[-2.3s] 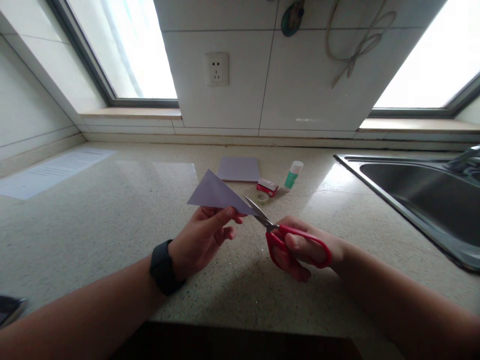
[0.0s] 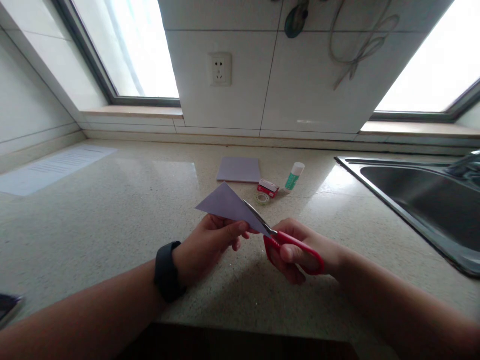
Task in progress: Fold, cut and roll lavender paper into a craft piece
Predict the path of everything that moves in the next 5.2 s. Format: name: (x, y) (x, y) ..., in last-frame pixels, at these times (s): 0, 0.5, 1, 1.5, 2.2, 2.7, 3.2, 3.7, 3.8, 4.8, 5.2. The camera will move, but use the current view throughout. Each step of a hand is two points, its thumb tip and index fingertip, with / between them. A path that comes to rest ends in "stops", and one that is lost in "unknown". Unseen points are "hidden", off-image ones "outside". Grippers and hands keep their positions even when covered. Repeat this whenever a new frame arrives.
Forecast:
folded lavender paper triangle: (229, 206) (231, 207) (232, 208) (233, 209) (232, 209) (230, 204) (249, 220) (263, 221) (262, 213) (257, 223) (249, 240)
red-handled scissors: (275, 236) (275, 237) (275, 236) (275, 236) (274, 236) (302, 237) (297, 196) (296, 196) (295, 195) (294, 197) (286, 199)
left hand: (251, 224)/(250, 229) (253, 228)/(253, 232) (254, 229)/(254, 232) (255, 231)/(257, 233) (256, 232)/(256, 234) (250, 223)/(252, 226) (252, 246)/(255, 243) (253, 228)/(257, 230) (253, 226)/(256, 229) (231, 207)/(236, 193) (260, 245)/(256, 231)
right hand: (280, 253)/(288, 271) (278, 257)/(285, 270) (280, 257)/(287, 270) (283, 255)/(285, 271) (278, 261)/(285, 269) (317, 265)/(317, 275) (279, 207)/(274, 214) (273, 210)/(285, 214) (271, 205)/(282, 212) (273, 212)/(280, 212) (266, 219)/(274, 224)

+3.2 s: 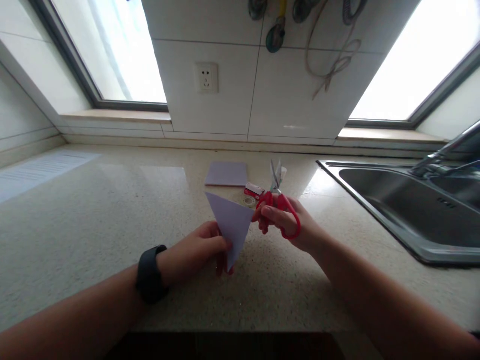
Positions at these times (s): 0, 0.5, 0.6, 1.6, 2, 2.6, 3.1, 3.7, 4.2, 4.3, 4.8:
folded lavender paper triangle: (233, 222) (246, 223) (245, 215) (241, 225) (233, 242) (219, 223) (212, 206) (206, 196) (210, 196) stops
red-handled scissors: (276, 198) (275, 198) (275, 198) (275, 199) (268, 201) (268, 204) (273, 212) (264, 238) (259, 230) stops
left hand: (235, 247)/(238, 244) (236, 230)/(241, 232) (236, 228)/(240, 230) (214, 210)/(221, 197) (242, 245)/(239, 233) (229, 225)/(227, 224) (226, 221)/(227, 223) (213, 206)/(215, 206) (202, 205)/(215, 206) stops
right hand: (260, 209)/(257, 216) (254, 212)/(266, 216) (253, 207)/(264, 214) (256, 214)/(263, 214) (249, 220)/(258, 226) (252, 229)/(257, 230) (269, 222)/(267, 243) (270, 251)/(274, 280) (264, 234)/(262, 270) (265, 235)/(262, 270) (265, 235)/(267, 271)

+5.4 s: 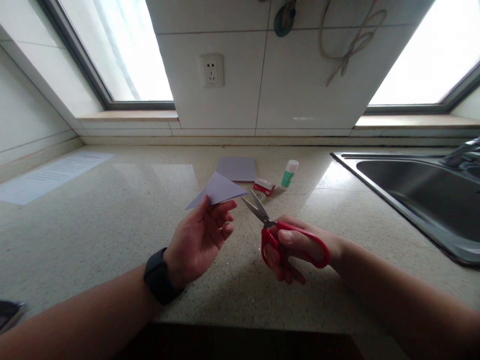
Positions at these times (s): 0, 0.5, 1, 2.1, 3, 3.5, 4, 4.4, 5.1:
folded lavender paper triangle: (219, 189) (217, 188) (216, 190) (208, 197) (210, 200) stops
left hand: (211, 197)/(223, 198) (212, 195)/(224, 196) (220, 200)/(223, 198) (229, 205)/(229, 201) (233, 210)/(231, 209) (232, 210)/(231, 209) (231, 208)/(226, 208) (231, 209)/(226, 209) (232, 210)/(228, 213)
right hand: (276, 232)/(280, 267) (277, 229)/(279, 264) (277, 231)/(280, 266) (273, 243)/(279, 276) (275, 241)/(281, 273) (273, 243)/(284, 272) (271, 247)/(280, 270) (267, 246)/(281, 268) (269, 252)/(282, 265)

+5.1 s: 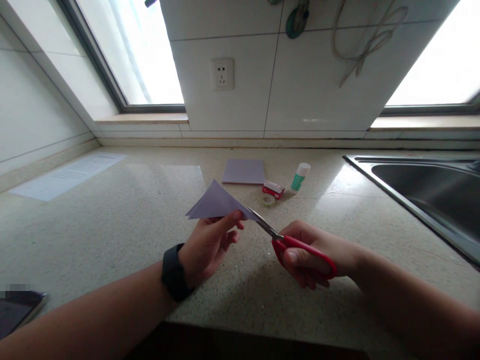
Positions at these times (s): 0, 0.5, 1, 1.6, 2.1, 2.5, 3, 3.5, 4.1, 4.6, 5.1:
folded lavender paper triangle: (217, 203) (220, 204) (222, 204) (224, 205) (227, 208) (228, 209) (227, 208) (230, 209) (232, 211) stops
left hand: (243, 214)/(238, 216) (244, 214)/(240, 215) (246, 217)/(243, 217) (247, 219)/(246, 220) (250, 222)/(249, 224) (251, 224)/(251, 226) (253, 224)/(251, 228) (254, 225)/(253, 229) (257, 228)/(254, 232) stops
right hand: (281, 258)/(295, 272) (281, 255)/(295, 272) (287, 257)/(296, 274) (285, 260)/(297, 275) (283, 263)/(292, 275) (285, 263)/(294, 279) (283, 266)/(291, 277) (279, 263)/(289, 273) (278, 267)/(289, 274) (284, 267)/(288, 278) (280, 269)/(289, 277)

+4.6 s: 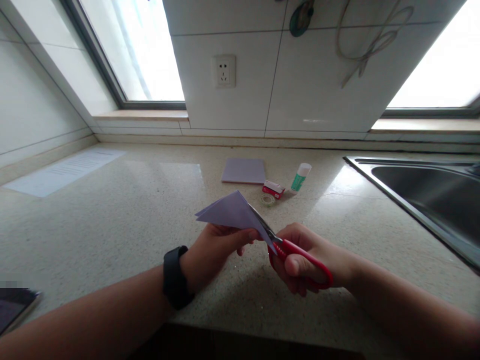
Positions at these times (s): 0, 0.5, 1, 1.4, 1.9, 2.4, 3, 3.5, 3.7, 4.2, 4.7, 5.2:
folded lavender paper triangle: (234, 212) (233, 213) (235, 213) (225, 213) (232, 210) (258, 204) (250, 238) (253, 247) (253, 249) (252, 247) (257, 257) (258, 260)
red-handled scissors: (280, 243) (279, 243) (280, 244) (286, 251) (305, 206) (303, 207) (318, 225) (345, 257) (344, 258) (341, 260) (335, 263) (331, 266)
left hand: (258, 232)/(255, 233) (259, 232)/(254, 235) (258, 234)/(255, 234) (256, 229)/(252, 231) (253, 227)/(251, 230) (239, 207)/(226, 181) (251, 244)/(267, 235) (254, 247)/(273, 240) (254, 248)/(272, 242) (251, 245)/(270, 241) (254, 256)/(274, 249) (255, 257)/(275, 252)
right hand: (286, 270)/(289, 280) (282, 272)/(290, 279) (278, 275)/(289, 279) (300, 287)/(298, 282) (282, 232)/(283, 231) (280, 219)/(290, 216) (301, 252)/(319, 240) (354, 290)/(362, 265) unknown

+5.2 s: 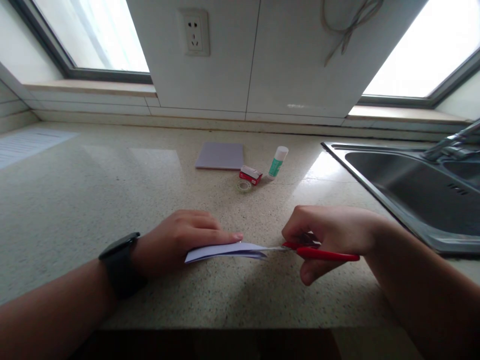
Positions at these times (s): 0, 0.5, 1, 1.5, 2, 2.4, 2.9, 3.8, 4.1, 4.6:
folded lavender paper triangle: (224, 250) (224, 251) (224, 249) (224, 253) (225, 251) (226, 256) (227, 255) (230, 260) stops
red-handled scissors: (299, 249) (298, 249) (297, 247) (292, 253) (291, 250) (291, 254) (288, 255) (287, 257) (286, 257) (283, 259)
left hand: (222, 247)/(243, 240) (221, 250)/(242, 242) (222, 248)/(243, 241) (220, 250)/(244, 244) (221, 252)/(245, 244) (222, 255)/(246, 247) (222, 257)/(246, 248) (225, 259)/(250, 248) stops
right hand: (308, 294)/(314, 260) (310, 295)/(316, 258) (310, 291)/(317, 257) (307, 306)/(309, 261) (305, 302)/(310, 259) (309, 309)/(309, 262) (304, 308)/(307, 263) (304, 315)/(305, 265) (299, 312)/(305, 265) (295, 313)/(299, 270)

